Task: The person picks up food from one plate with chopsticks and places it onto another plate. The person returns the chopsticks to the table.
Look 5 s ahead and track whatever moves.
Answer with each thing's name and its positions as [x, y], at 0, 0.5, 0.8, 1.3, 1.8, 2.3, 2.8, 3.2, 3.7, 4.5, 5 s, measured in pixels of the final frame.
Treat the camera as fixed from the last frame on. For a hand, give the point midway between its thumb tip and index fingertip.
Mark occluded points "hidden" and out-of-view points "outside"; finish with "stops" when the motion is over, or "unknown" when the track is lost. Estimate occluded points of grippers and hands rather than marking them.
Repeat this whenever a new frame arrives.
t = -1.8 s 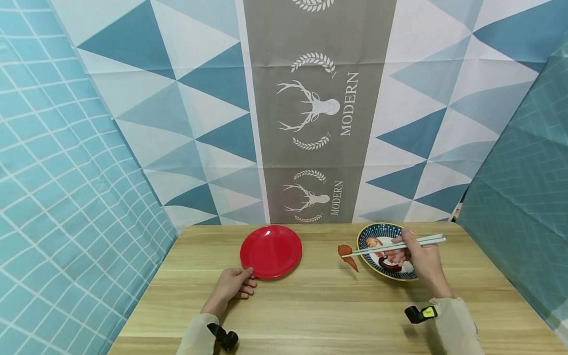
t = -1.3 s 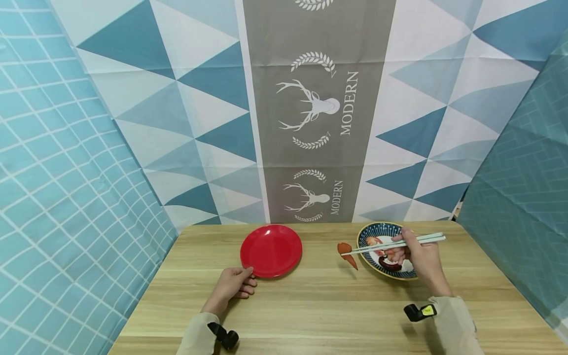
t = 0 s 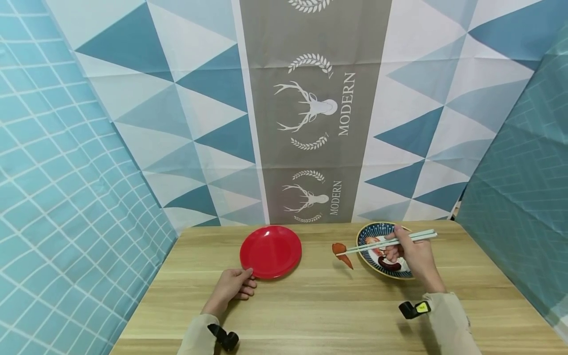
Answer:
pale green chopsticks: [387, 244] [383, 243] [382, 243] [382, 244] [379, 244] [374, 245] [372, 247] [371, 248] [369, 248] [366, 249] [364, 248]
brown chicken wing: [341, 253] [339, 254] [338, 255] [337, 255] [335, 256] [331, 258] [329, 260] [329, 262] [327, 263] stops
right hand: [388, 235] [385, 234] [384, 234] [383, 235] [380, 235] [376, 237] [373, 239] [372, 239] [370, 238] [368, 240] [366, 239]

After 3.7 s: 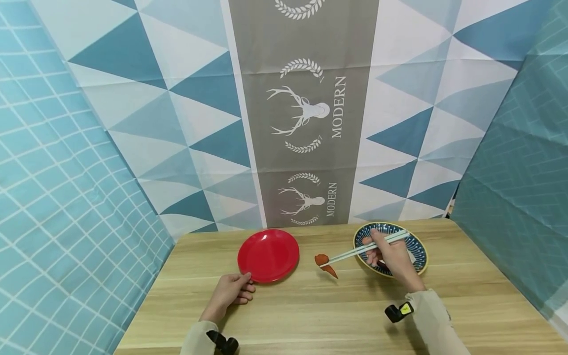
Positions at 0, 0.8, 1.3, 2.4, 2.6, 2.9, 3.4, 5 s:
pale green chopsticks: [365, 248] [362, 249] [360, 248] [353, 252] [351, 253] [349, 253] [345, 253] [336, 252]
brown chicken wing: [324, 264] [321, 265] [320, 264] [313, 269] [312, 269] [310, 270] [307, 269] [297, 268]
right hand: [366, 239] [364, 240] [361, 239] [354, 242] [353, 243] [351, 243] [346, 243] [335, 244]

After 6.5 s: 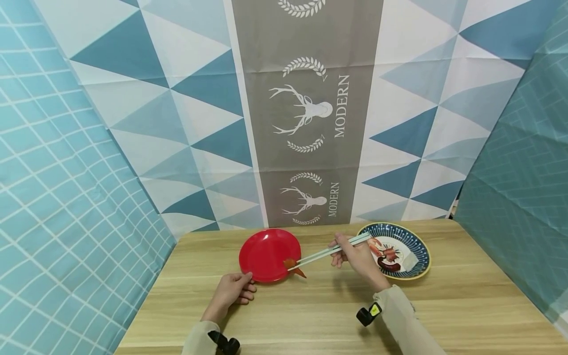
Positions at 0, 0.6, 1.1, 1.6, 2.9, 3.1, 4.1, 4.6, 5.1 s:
pale green chopsticks: [330, 251] [327, 250] [325, 248] [324, 248] [322, 247] [322, 246] [317, 245] stops
brown chicken wing: [292, 266] [290, 263] [287, 261] [287, 260] [286, 258] [286, 257] [282, 254] stops
right hand: [329, 243] [327, 243] [323, 241] [323, 242] [320, 240] [320, 239] [316, 238] stops

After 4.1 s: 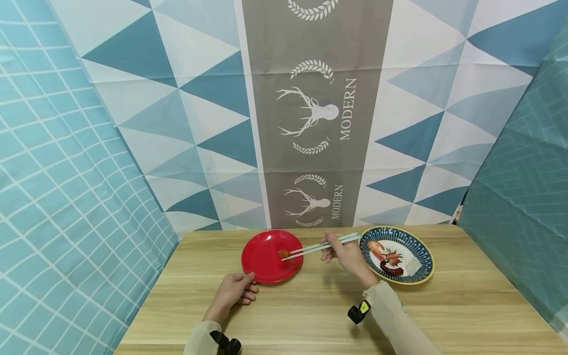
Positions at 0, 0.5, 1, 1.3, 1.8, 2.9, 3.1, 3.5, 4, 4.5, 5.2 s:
pale green chopsticks: [320, 247] [320, 246] [320, 246] [320, 246] [317, 245] [313, 249] [313, 249] [313, 250] [315, 248] [327, 243] [339, 244]
right hand: [319, 240] [319, 238] [319, 240] [318, 239] [314, 238] [311, 242] [311, 243] [311, 244] [313, 242] [324, 236] [335, 239]

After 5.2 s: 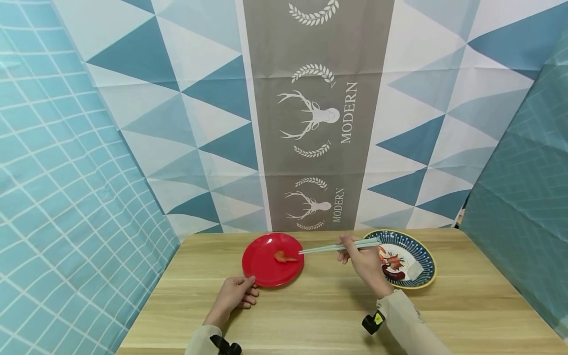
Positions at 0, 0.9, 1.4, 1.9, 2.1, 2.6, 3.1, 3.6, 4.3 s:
pale green chopsticks: [340, 248] [344, 253] [350, 257] [362, 266] [365, 267] [378, 266] [393, 265] [412, 263] [417, 269]
right hand: [336, 242] [341, 248] [346, 251] [358, 259] [363, 260] [377, 258] [393, 257] [412, 253] [419, 260]

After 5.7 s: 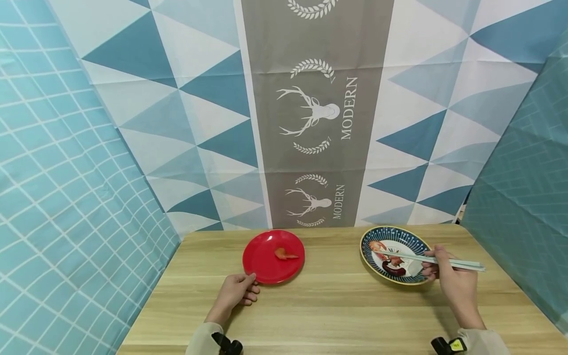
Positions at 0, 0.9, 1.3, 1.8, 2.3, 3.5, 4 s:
pale green chopsticks: [428, 259] [422, 258] [415, 255] [410, 253] [409, 255] [414, 257] [415, 258]
right hand: [429, 252] [425, 250] [417, 249] [407, 251] [408, 249] [413, 251] [413, 253]

